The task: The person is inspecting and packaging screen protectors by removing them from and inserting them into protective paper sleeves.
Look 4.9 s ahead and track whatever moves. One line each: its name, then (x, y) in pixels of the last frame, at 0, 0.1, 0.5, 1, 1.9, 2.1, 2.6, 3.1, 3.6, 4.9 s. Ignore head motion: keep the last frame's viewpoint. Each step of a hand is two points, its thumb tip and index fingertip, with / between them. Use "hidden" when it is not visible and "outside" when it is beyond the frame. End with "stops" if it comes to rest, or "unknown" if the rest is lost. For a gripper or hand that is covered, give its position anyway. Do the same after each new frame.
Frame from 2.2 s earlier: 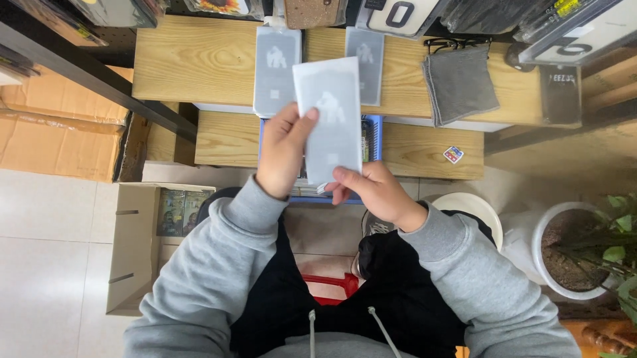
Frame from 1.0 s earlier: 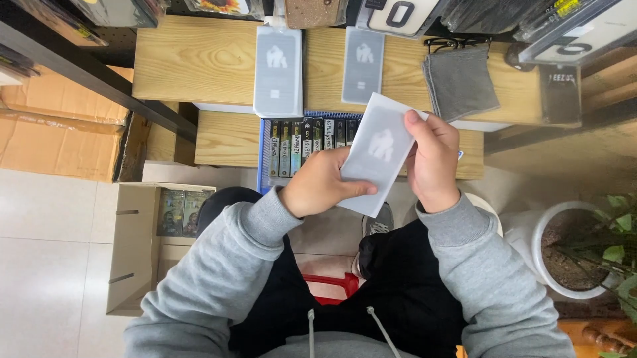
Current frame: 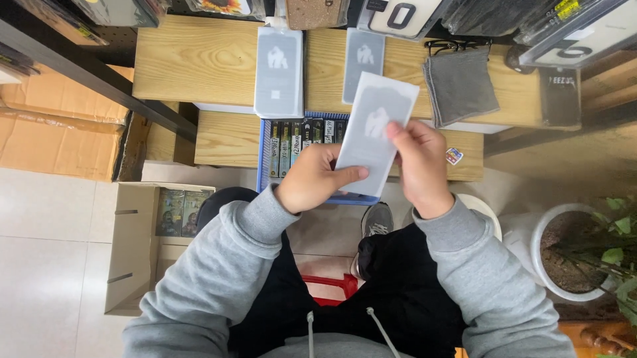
screen protector packed in white sleeve: (375, 135) (364, 123) (335, 142) (334, 138) (364, 70) stops
white translucent paper sleeve: (279, 72) (279, 72) (279, 72) (279, 72) (279, 72) (279, 72) (279, 72) (278, 65) (272, 69) (373, 140)
left hand: (365, 171)/(366, 168) (365, 159)/(366, 160) (324, 119)/(334, 137) (293, 98)/(287, 91) (358, 163)/(361, 154) (358, 167)/(361, 159) (359, 171)/(361, 162) (301, 105)/(289, 87) (288, 86)/(246, 57) (357, 101)/(406, 116)
right hand: (394, 124)/(389, 134) (364, 139)/(365, 148) (348, 160)/(338, 180) (353, 155)/(347, 167) (363, 87)/(372, 73) (348, 110)/(373, 76) (353, 108)/(371, 78) (373, 114)/(382, 95) (363, 151)/(362, 138) (364, 179)/(364, 207)

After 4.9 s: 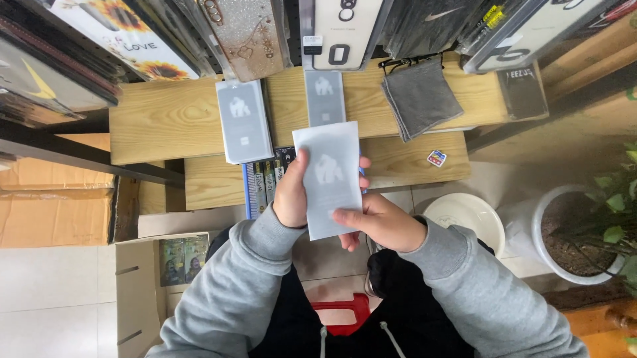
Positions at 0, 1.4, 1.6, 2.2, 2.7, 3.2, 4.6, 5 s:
white translucent paper sleeve: (329, 180) (350, 231) (354, 235) (350, 247) (333, 269) (321, 257) (311, 255) (312, 262)
black screen protector with gorilla logo: hidden (363, 162) (377, 156) (365, 172) (335, 211) (324, 199) (319, 194) (328, 206)
left hand: (307, 147)/(360, 150) (352, 199)/(380, 208) (360, 203)/(385, 211) (328, 189)/(388, 190) (302, 169)/(365, 183) (287, 158)/(347, 165) (279, 158)/(326, 147) (300, 165)/(346, 159)
right hand: (334, 214)/(339, 240) (399, 129)/(343, 120) (418, 112)/(367, 105) (407, 113)/(362, 116) (365, 142)/(332, 137) (343, 190)/(333, 133) (321, 254)/(292, 214) (342, 214)/(317, 171)

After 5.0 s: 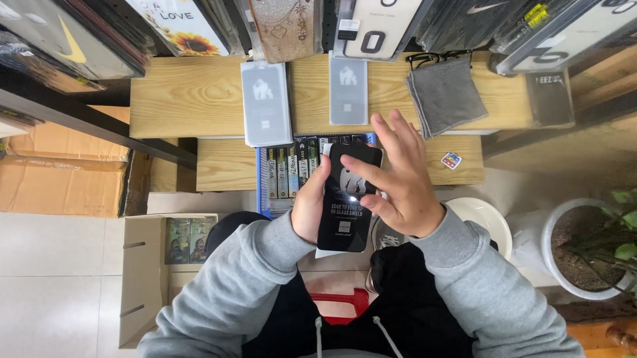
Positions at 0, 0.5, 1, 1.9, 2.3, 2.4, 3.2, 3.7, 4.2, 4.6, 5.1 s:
white translucent paper sleeve: (328, 253) (323, 243) (321, 244) (323, 252) (320, 239) (321, 245) (322, 254) (321, 250) (329, 243) (309, 146) (309, 208)
black screen protector with gorilla logo: (349, 197) (337, 184) (337, 183) (345, 194) (331, 175) (337, 185) (354, 201) (349, 194) (349, 189) (342, 185) (296, 149)
left hand: (325, 153)/(371, 151) (311, 145)/(357, 145) (307, 142)/(353, 148) (326, 153)/(374, 170) (298, 140)/(351, 143) (313, 147)/(357, 149) (343, 161)/(381, 194) (330, 161)/(373, 171) (325, 148)/(356, 150) (315, 144)/(340, 151) (261, 121)/(305, 117)
right hand: (366, 206)/(342, 160) (352, 248)/(327, 195) (335, 251)/(307, 212) (373, 201)/(363, 145) (329, 263)/(299, 220) (337, 243)/(311, 199) (369, 192)/(363, 137) (372, 184)/(372, 126) (367, 187)/(376, 122) (365, 206)/(368, 133) (350, 248)/(326, 186)

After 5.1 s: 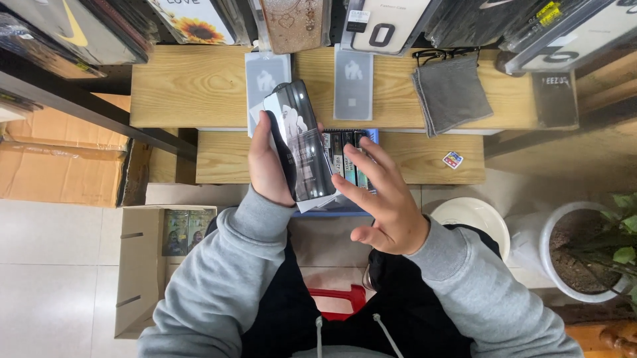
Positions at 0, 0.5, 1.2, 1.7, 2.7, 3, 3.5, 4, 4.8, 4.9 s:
white translucent paper sleeve: (312, 203) (316, 197) (323, 203) (319, 199) (315, 180) (334, 185) (350, 173) (347, 169) (332, 164) (328, 162)
black screen protector with gorilla logo: (301, 142) (292, 140) (305, 145) (295, 143) (335, 158) (354, 182) (363, 189) (365, 179) (406, 170) (407, 173)
left hand: (266, 112)/(310, 110) (254, 111)/(297, 92) (256, 114)/(282, 85) (247, 113)/(279, 83) (314, 132)/(320, 105) (339, 155)/(351, 118) (382, 201)/(374, 136) (383, 199)/(360, 126) (315, 130)/(334, 146) (311, 127)/(328, 142)
right hand: (354, 244)/(331, 180) (351, 254)/(327, 199) (349, 247)/(324, 199) (362, 235)/(342, 182) (355, 254)/(327, 206) (370, 227)/(342, 181) (386, 205)/(371, 154) (377, 178)/(381, 125) (446, 138)/(391, 120) (451, 143)/(393, 121)

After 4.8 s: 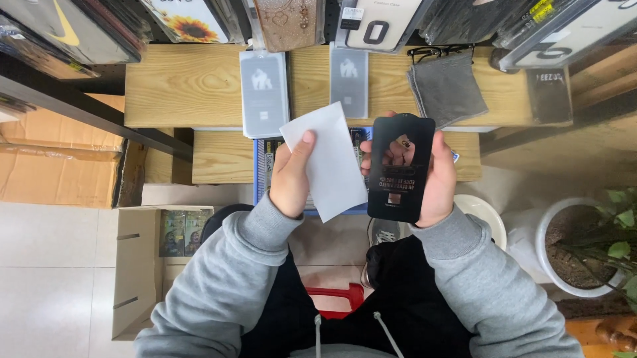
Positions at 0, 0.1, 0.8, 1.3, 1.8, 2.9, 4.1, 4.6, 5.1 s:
white translucent paper sleeve: (326, 161) (322, 159) (330, 161) (333, 165) (335, 168) (336, 169) (332, 169) (341, 144) (339, 151)
black screen protector with gorilla logo: (400, 167) (402, 169) (407, 168) (405, 166) (405, 164) (401, 165) (402, 174) (407, 161) (417, 137)
left hand: (309, 128)/(328, 144) (305, 125)/(322, 140) (319, 130)/(325, 147) (325, 129)/(329, 147) (329, 136)/(335, 150) (332, 138)/(337, 151) (329, 137)/(329, 155) (336, 147)/(329, 154) (333, 152)/(338, 149)
right hand: (440, 135)/(385, 117) (445, 139)/(387, 118) (453, 138)/(386, 127) (446, 134)/(380, 135) (446, 127)/(385, 126) (442, 138)/(381, 128) (445, 145)/(382, 133) (452, 142)/(422, 103) (480, 122)/(449, 98)

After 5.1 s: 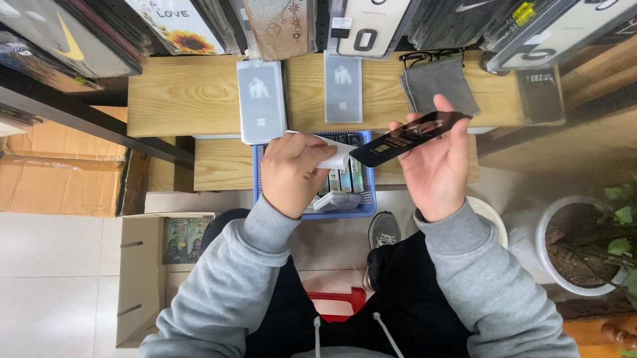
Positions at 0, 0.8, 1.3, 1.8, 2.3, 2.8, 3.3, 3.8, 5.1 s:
white translucent paper sleeve: (333, 154) (345, 177) (344, 184) (330, 172) (330, 164) (361, 189) (357, 194) (351, 203) (345, 99)
left hand: (328, 155)/(333, 152) (354, 166)/(347, 170) (357, 163)/(353, 168) (315, 139)/(325, 156) (312, 136)/(316, 146) (356, 170)/(349, 177) (364, 176)/(352, 184) (353, 168)/(346, 192) (275, 118)/(275, 109)
right hand: (467, 123)/(439, 101) (356, 168)/(360, 135) (356, 170)/(358, 153) (332, 204)/(322, 192) (318, 208)/(313, 222) (379, 155)/(371, 178) (375, 154)/(373, 172) (368, 158)/(364, 174) (350, 127)/(348, 143)

